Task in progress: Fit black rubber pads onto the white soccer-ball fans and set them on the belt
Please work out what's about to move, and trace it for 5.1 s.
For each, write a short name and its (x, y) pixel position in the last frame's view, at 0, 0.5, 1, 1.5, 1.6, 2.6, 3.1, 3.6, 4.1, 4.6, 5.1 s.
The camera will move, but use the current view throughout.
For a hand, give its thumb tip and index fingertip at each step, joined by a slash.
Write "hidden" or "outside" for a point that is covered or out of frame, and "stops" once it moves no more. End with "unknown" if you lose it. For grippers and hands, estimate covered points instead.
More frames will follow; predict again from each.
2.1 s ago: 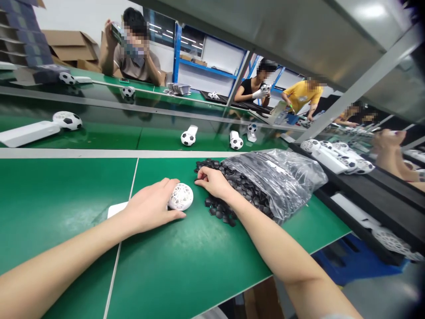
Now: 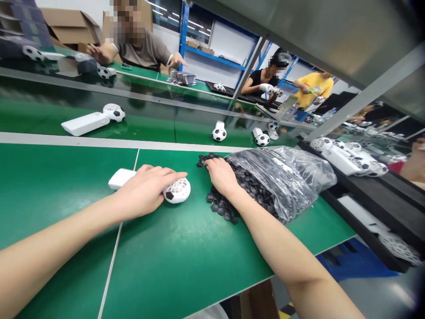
white soccer-ball fan: (165, 188) (163, 184) (162, 183) (165, 184) (167, 185) (170, 180) stops
black rubber pad: hidden (187, 185) (179, 195) (180, 197) (181, 200) (166, 203) stops
left hand: (160, 190)/(186, 176) (176, 208)/(179, 172) (186, 202)/(179, 178) (184, 202)/(181, 181) (184, 204)/(182, 181) (175, 208)/(186, 185) (183, 210)/(187, 188) (182, 210)/(187, 187) stops
right hand: (208, 167)/(203, 166) (189, 187)/(188, 186) (180, 198)/(186, 191) (182, 180)/(180, 169) (188, 173)/(186, 160) (203, 176)/(198, 176) (208, 176)/(200, 180) (201, 175)/(197, 175) (196, 183)/(193, 181) (206, 183)/(202, 183) (198, 181)/(192, 180)

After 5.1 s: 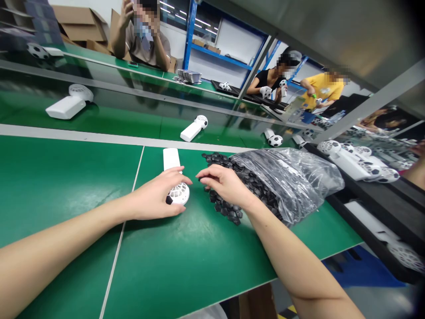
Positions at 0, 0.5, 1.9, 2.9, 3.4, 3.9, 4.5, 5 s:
white soccer-ball fan: (175, 179) (175, 177) (174, 172) (181, 187) (179, 188) (130, 92) (136, 108) (136, 108)
white soccer-ball fan: (70, 103) (70, 103) (70, 103) (70, 103) (70, 103) (70, 103) (167, 110) (149, 185)
black rubber pad: (199, 179) (185, 197) hidden hidden hidden hidden hidden hidden
black rubber pad: hidden hidden hidden (174, 203) (168, 197) hidden hidden hidden
left hand: (183, 207)/(191, 187) (190, 207)/(191, 188) (173, 198)/(176, 181) (177, 212)/(183, 179) (169, 200)/(176, 172) (158, 114)/(165, 118) (164, 123)/(152, 114) (135, 197)/(136, 172)
right hand: (202, 179)/(196, 178) (187, 199)/(186, 198) (216, 187)/(208, 190) (176, 202)/(180, 205) (188, 179)/(191, 178) (211, 164)/(205, 156) (210, 168)/(209, 169) (212, 168)/(210, 170)

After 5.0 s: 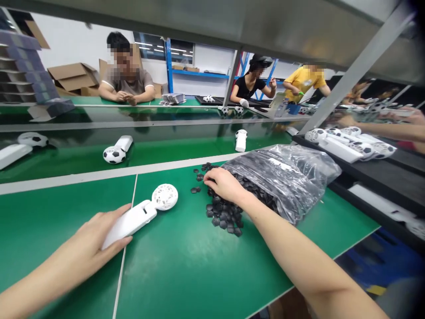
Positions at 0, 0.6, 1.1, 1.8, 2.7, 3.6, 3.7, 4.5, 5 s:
white soccer-ball fan: (141, 215) (164, 207) (163, 209) (162, 210) (162, 211) (158, 204) stops
black rubber pad: hidden hidden (200, 198) (183, 203) (169, 217) (161, 212) stops
left hand: (131, 229)/(130, 203) (179, 213)/(174, 188) (178, 218)/(172, 189) (177, 219)/(174, 190) (178, 222)/(175, 193) (151, 208)/(174, 188) (151, 209)/(175, 189) (182, 221)/(175, 192) (179, 215)/(176, 194)
right hand: (205, 182)/(204, 184) (192, 193)/(192, 190) (200, 201)/(201, 199) (185, 206)/(177, 205) (172, 218)/(177, 209) (201, 195)/(201, 195) (203, 194)/(203, 195) (176, 215)/(176, 214) (174, 216)/(175, 196)

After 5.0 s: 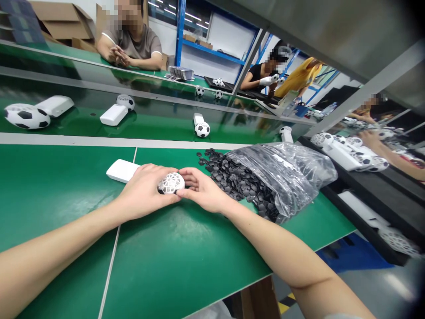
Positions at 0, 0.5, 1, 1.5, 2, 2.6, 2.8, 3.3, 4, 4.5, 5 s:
white soccer-ball fan: (160, 181) (162, 181) (157, 180) (166, 182) (164, 179) (171, 180) (169, 181) (164, 178) (170, 183) (173, 181) (175, 178)
black rubber pad: (177, 191) (176, 195) (170, 200) (164, 202) (163, 201) hidden hidden hidden hidden hidden hidden
black rubber pad: hidden hidden hidden (194, 176) (177, 198) (179, 201) (177, 202) (162, 200) (152, 201) hidden hidden
black rubber pad: hidden hidden hidden hidden hidden hidden hidden hidden (184, 182) (172, 197) (170, 194)
left hand: (181, 194)/(178, 174) (181, 201)/(180, 175) (178, 205)/(181, 178) (179, 210)/(185, 184) (183, 208)/(186, 187) (178, 207)/(184, 192) (175, 209)/(184, 194) (169, 209)/(173, 187) (158, 207)/(172, 176) (176, 207)/(175, 181) (171, 199)/(174, 182)
right hand: (176, 194)/(178, 175) (188, 171)/(188, 169) (211, 170)/(209, 172) (197, 178)/(192, 174) (178, 200)/(178, 197) (195, 167)/(192, 158) (204, 171)/(201, 172) (207, 179)/(205, 182) (187, 185)/(186, 185) (175, 196)/(175, 197) (169, 195)/(179, 193)

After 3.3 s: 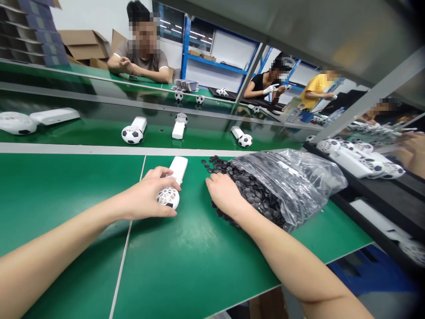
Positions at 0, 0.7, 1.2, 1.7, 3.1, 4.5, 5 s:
white soccer-ball fan: (173, 184) (178, 188) (180, 186) (182, 184) (180, 134) stops
white soccer-ball fan: (37, 120) (37, 120) (37, 120) (37, 120) (115, 141) (178, 192) (178, 193)
black rubber pad: (169, 206) (160, 206) hidden hidden hidden hidden hidden
black rubber pad: hidden (190, 189) (178, 202) (177, 200) hidden hidden hidden
left hand: (175, 214)/(179, 193) (165, 212)/(179, 183) (183, 212)/(181, 187) (177, 204)/(181, 189) (115, 153)/(114, 143) (187, 203)/(180, 177) (187, 203)/(182, 175)
right hand: (212, 186)/(210, 188) (193, 191)/(191, 191) (181, 201)/(181, 202) (176, 200)/(185, 199) (221, 171)/(215, 170) (209, 181)/(208, 182) (202, 193)/(200, 192)

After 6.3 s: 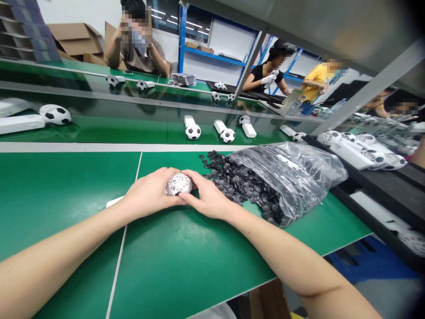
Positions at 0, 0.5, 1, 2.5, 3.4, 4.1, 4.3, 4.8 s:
white soccer-ball fan: (169, 187) (167, 189) (166, 185) (166, 183) (167, 181) (170, 177) (172, 177) (177, 180)
black rubber pad: (179, 193) (176, 198) (169, 193) (168, 193) (168, 190) hidden hidden hidden
black rubber pad: hidden hidden (207, 177) (188, 190) (184, 191) (171, 198) (171, 198) (165, 196)
left hand: (188, 198)/(182, 176) (168, 193)/(184, 173) (160, 186)/(185, 173) (186, 204)/(183, 173) (188, 195)/(185, 179) (183, 203)/(187, 184) (185, 203)/(186, 181) (175, 204)/(189, 181)
right hand: (181, 196)/(178, 176) (211, 170)/(209, 169) (207, 180)/(208, 178) (192, 192)/(189, 193) (181, 195)/(185, 180) (210, 177)/(209, 176) (212, 173)/(210, 175) (195, 188)/(192, 189)

